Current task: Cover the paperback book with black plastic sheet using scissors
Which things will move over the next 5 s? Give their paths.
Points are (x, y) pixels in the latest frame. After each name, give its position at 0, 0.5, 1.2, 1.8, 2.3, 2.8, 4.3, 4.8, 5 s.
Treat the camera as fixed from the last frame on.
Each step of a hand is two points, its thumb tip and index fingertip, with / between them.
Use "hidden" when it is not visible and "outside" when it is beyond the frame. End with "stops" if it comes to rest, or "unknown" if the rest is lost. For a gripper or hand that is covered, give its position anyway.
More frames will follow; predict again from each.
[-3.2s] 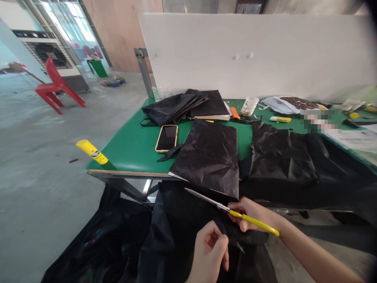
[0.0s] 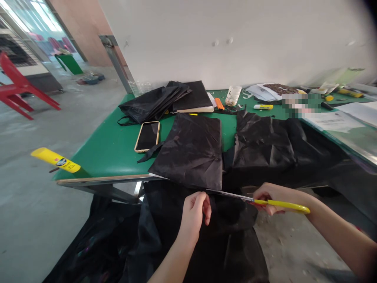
scissors with yellow and red handles: (253, 200) (253, 208) (255, 206) (244, 202) (243, 201) (244, 203) (233, 204) (259, 220) (269, 227)
left hand: (206, 194)/(209, 207) (206, 196)/(209, 211) (211, 197)/(213, 216) (210, 196)/(215, 208) (209, 199)/(215, 211) (202, 209)/(206, 224) (204, 215)/(206, 231) (193, 220)/(198, 239) (192, 217)/(196, 232)
right hand: (265, 219)/(264, 213) (276, 234)/(257, 217) (278, 225)/(255, 216) (263, 219)/(247, 212) (252, 217)/(255, 211) (261, 223)/(244, 214) (240, 219)/(246, 212) unknown

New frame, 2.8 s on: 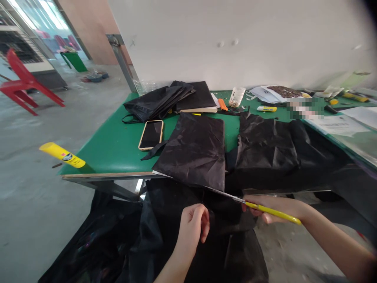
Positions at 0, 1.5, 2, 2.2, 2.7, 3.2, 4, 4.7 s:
scissors with yellow and red handles: (246, 204) (236, 205) (260, 221) (271, 228) (277, 221) (247, 203) (242, 201) (243, 199)
left hand: (205, 208)/(209, 223) (206, 214)/(208, 230) (196, 218)/(200, 237) (194, 215)/(198, 230) (193, 215)/(197, 232) (189, 212)/(190, 229) stops
right hand: (263, 223)/(246, 214) (242, 219)/(248, 212) unknown

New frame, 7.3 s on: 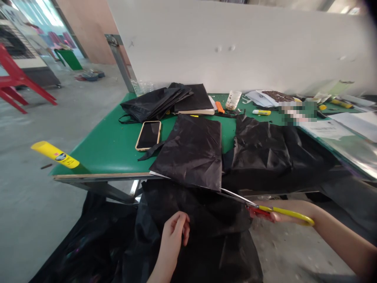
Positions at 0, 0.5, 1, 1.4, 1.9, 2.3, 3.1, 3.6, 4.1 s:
scissors with yellow and red handles: hidden (251, 203) (247, 201) (247, 201) (247, 201) (249, 202) (260, 216) (267, 227) hidden
left hand: (186, 213)/(189, 224) (185, 212)/(189, 224) (185, 213)/(189, 224) (185, 213)/(189, 223) (185, 212)/(189, 224) (185, 213)/(189, 224) (185, 214)/(188, 227) (173, 204)/(173, 195) (161, 184)/(167, 178)

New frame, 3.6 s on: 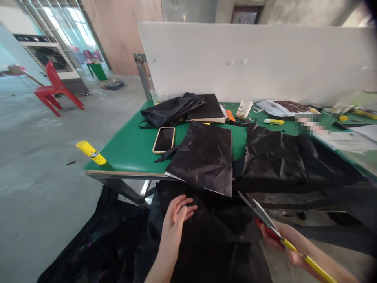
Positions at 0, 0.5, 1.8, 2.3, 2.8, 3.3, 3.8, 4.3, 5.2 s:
scissors with yellow and red handles: (280, 238) hidden (262, 155) (267, 157) (267, 157) (267, 157) (267, 157) (267, 157) (264, 155)
paperback book with black plastic cover: (203, 157) (203, 157) (205, 158) (206, 155) (229, 157) (241, 158) (208, 155) (201, 157) (201, 158)
left hand: (186, 204)/(186, 196) (176, 185)/(181, 179) (174, 176)/(178, 177) (174, 170)/(179, 179) (179, 171)/(181, 174) (195, 171)/(194, 164) (158, 161)/(158, 152) (129, 170)/(144, 173) (233, 193)/(243, 183)

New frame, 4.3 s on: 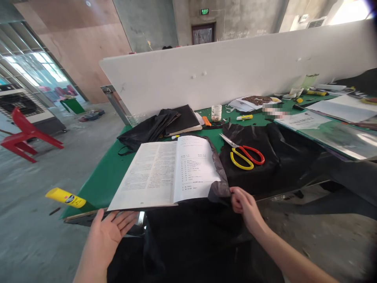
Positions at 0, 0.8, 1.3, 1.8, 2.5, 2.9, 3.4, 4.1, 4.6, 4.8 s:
scissors with yellow and red handles: (242, 153) (238, 152) (257, 140) (286, 151) (255, 174) (245, 163) (235, 166) (234, 165) (229, 167) (229, 168)
left hand: (107, 205)/(125, 204) (210, 199)/(216, 187) (199, 190)/(201, 189) (200, 193)/(202, 192) (197, 194)/(200, 191) stops
right hand: (236, 189)/(236, 196) (237, 155)/(248, 154) (257, 146)/(260, 148) (273, 157)/(269, 154) (269, 191)/(255, 167) (258, 173)/(242, 160) (246, 175)/(230, 161) (245, 172)/(229, 160) (240, 173)/(224, 163) (239, 173)/(224, 163)

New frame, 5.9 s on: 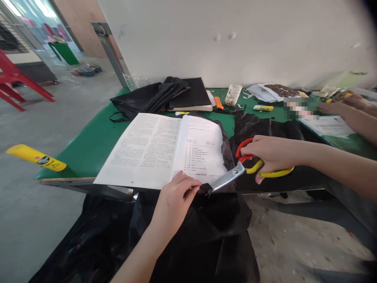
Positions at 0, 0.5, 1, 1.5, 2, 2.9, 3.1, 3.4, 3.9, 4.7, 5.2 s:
scissors with yellow and red handles: (244, 167) (240, 168) (243, 168) (266, 173) (294, 199) (275, 176) (273, 176) (264, 174) (256, 173) (255, 175) (258, 172)
small black plastic scrap: (204, 189) (203, 188) (200, 183) (187, 197) hidden hidden hidden hidden hidden hidden hidden
left hand: (197, 186)/(203, 187) (196, 186)/(202, 187) (191, 182)/(197, 182) (176, 202)/(181, 197) (253, 269)/(253, 262) (205, 198)/(206, 178) (194, 194)/(205, 179) (193, 191)/(205, 178) (191, 190)/(203, 165) stops
right hand: (258, 177)/(250, 164) (251, 177)/(241, 166) (251, 176)/(255, 165) (263, 187)/(259, 172) (281, 213)/(282, 191) (280, 196)/(270, 167) (278, 196)/(268, 168) (271, 194)/(261, 169) (263, 189)/(252, 166) (259, 187)/(261, 173) (260, 188)/(263, 172)

